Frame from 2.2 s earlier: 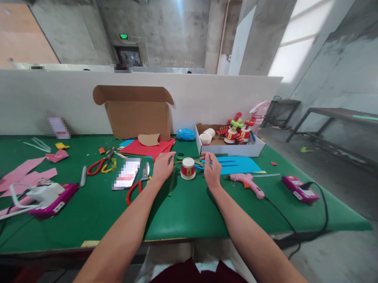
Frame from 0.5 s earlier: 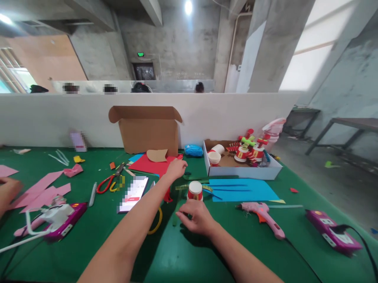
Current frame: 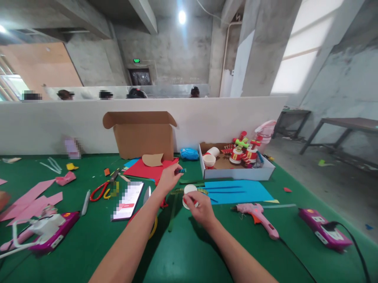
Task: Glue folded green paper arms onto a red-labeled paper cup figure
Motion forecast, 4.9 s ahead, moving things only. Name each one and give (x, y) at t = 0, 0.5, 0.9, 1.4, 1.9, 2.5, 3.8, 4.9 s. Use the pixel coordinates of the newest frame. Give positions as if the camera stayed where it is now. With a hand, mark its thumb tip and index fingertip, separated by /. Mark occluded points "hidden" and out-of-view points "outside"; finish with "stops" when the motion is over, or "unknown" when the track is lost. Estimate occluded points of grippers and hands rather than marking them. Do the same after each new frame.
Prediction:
small blue and green folded paper piece: (182, 171) (190, 188) (190, 185) (189, 185) (189, 188) (182, 183) (186, 188) (175, 178)
left hand: (181, 173)/(183, 171) (185, 186)/(192, 187) (186, 184)/(188, 179) (187, 186)/(189, 181) (192, 193)/(192, 182) (188, 186)/(188, 182) (188, 190)/(188, 187) (181, 178)/(180, 176)
right hand: (185, 196)/(184, 202) (189, 192)/(190, 187) (193, 190)/(193, 186) (196, 186)/(195, 181) (194, 188)/(193, 187) (198, 183)/(196, 182) (187, 197)/(188, 187) (260, 219)/(263, 217)

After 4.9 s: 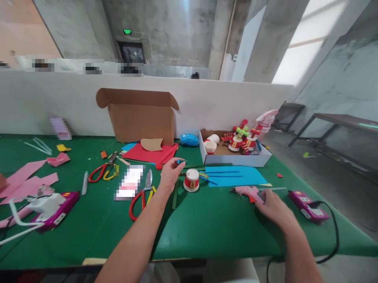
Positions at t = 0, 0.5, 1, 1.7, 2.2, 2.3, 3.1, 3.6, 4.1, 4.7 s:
pink hot glue gun: (252, 193) (245, 175) (219, 170) (214, 171) stops
small blue and green folded paper piece: (180, 162) (183, 164) (185, 165) stops
right hand: (255, 200)/(257, 198) (242, 189)/(243, 184) (215, 172)/(209, 179) (210, 173)/(207, 181) (209, 173)/(209, 181) (209, 173)/(209, 181) (209, 173)/(207, 177) (209, 172)/(210, 182) stops

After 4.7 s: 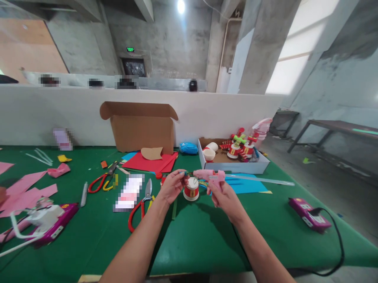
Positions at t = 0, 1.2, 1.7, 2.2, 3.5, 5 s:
pink hot glue gun: (212, 178) (235, 185) (247, 196) stops
small blue and green folded paper piece: (186, 174) (184, 173) (182, 172) (179, 171) (188, 179) (191, 180)
left hand: (186, 173)/(185, 172) (183, 171)/(184, 171) (182, 171)/(182, 171) (183, 172)/(182, 169) (189, 181)/(190, 182) (189, 175)/(190, 166)
right hand: (208, 181)/(209, 189) (230, 191)/(231, 196) (245, 198)/(254, 206) (185, 189)/(190, 173) (184, 191)/(189, 182) (184, 192)/(189, 182)

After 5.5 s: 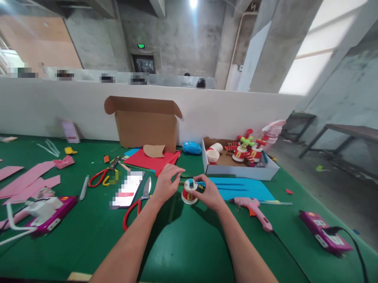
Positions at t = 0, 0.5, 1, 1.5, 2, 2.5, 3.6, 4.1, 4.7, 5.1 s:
left hand: (179, 173)/(185, 172) (179, 181)/(187, 183) (178, 181)/(186, 182) (180, 184)/(186, 187) (180, 183)/(187, 186) (179, 178)/(187, 175) (189, 182)/(192, 183) (190, 182)/(192, 186) (188, 183)/(191, 189) (186, 184)/(190, 191)

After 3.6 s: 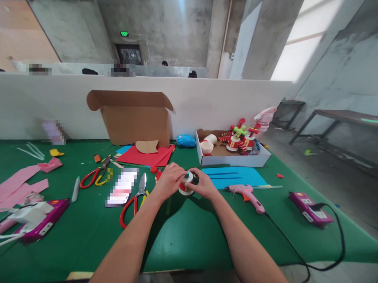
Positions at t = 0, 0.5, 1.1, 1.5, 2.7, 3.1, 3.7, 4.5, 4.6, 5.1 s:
left hand: (184, 174)/(188, 175) (185, 174)/(188, 178) (184, 175)/(187, 181) stops

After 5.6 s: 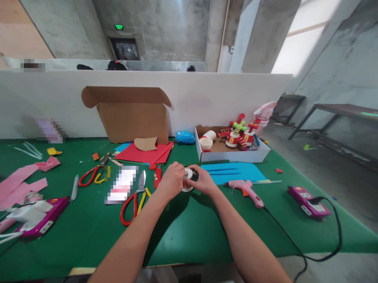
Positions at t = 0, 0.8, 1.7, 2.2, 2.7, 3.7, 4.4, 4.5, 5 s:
left hand: (180, 176)/(187, 178) (179, 173)/(186, 174) (184, 171)/(184, 167) (183, 170)/(182, 170) (183, 170)/(184, 170) stops
right hand: (185, 181)/(186, 171) (185, 181)/(185, 171) (185, 178)/(186, 167) (189, 170)/(184, 167) stops

